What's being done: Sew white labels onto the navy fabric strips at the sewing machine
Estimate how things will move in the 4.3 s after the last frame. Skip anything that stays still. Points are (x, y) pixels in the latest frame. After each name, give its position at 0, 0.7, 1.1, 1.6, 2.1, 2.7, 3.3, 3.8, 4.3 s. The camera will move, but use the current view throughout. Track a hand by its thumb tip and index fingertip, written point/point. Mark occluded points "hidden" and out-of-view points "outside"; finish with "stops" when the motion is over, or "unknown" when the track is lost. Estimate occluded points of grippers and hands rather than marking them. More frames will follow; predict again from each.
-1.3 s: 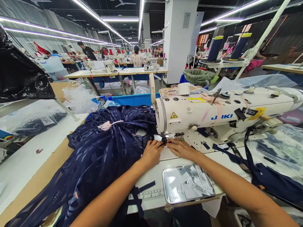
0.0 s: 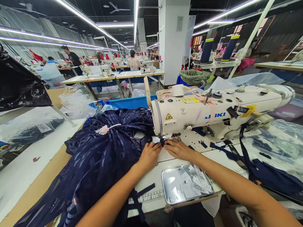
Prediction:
navy fabric strip: hidden hidden hidden hidden hidden hidden (133, 187) (151, 204) (158, 165)
left hand: (156, 153)/(163, 148) (155, 147)/(161, 142) (153, 146)/(157, 140) (153, 144)/(158, 140) (154, 143)/(159, 140) (156, 151)/(159, 147) (126, 170)/(134, 167) (147, 199)/(140, 208) (152, 158)/(150, 162)
right hand: (167, 149)/(163, 147) (166, 137)/(164, 141) (168, 141)/(164, 142) (166, 143)/(164, 141) (166, 143)/(165, 142) (166, 142)/(165, 142) (164, 152)/(162, 154) (136, 135)/(136, 133) (172, 153)/(168, 151)

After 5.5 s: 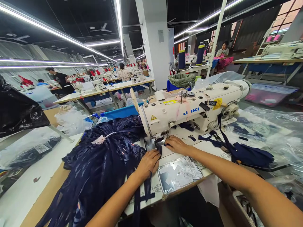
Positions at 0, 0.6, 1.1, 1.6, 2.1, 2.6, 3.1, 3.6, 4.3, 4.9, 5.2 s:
navy fabric strip: (158, 150) (158, 149) (157, 147) (159, 148) (159, 147) (159, 145) (156, 146) stops
left hand: (157, 161)/(162, 156) (157, 163)/(160, 159) (156, 162)/(160, 159) (158, 158)/(161, 155) (159, 155)/(162, 151) (159, 152)/(161, 148) (151, 154)/(157, 151) (152, 154)/(158, 148) (150, 155)/(158, 148) (148, 152)/(157, 146) (148, 150)/(155, 144)
right hand: (166, 146)/(166, 145) (160, 146)/(160, 149) (161, 147)/(160, 149) (164, 146)/(159, 147) (166, 145)/(159, 145) (166, 144)/(158, 144) (162, 147)/(159, 146) (162, 146)/(158, 148) (161, 148)/(158, 148) (161, 148)/(158, 145) (160, 139)/(158, 142)

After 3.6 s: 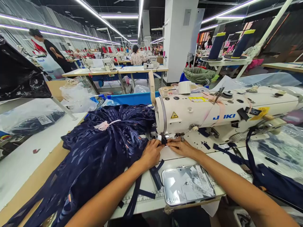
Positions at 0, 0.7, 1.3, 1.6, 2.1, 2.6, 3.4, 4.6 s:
left hand: (157, 152)/(165, 147) (154, 153)/(164, 147) (153, 149)/(163, 144) (153, 146)/(161, 141) (156, 145)/(158, 138) (158, 144)/(159, 138) (158, 143)/(160, 138) (156, 137)/(157, 136)
right hand: (170, 146)/(165, 146) (169, 148)/(164, 146) (169, 147)/(164, 143) (168, 137)/(165, 140) (169, 139)/(165, 142) (168, 144)/(167, 143) (167, 140)/(168, 143) (168, 133)/(170, 136)

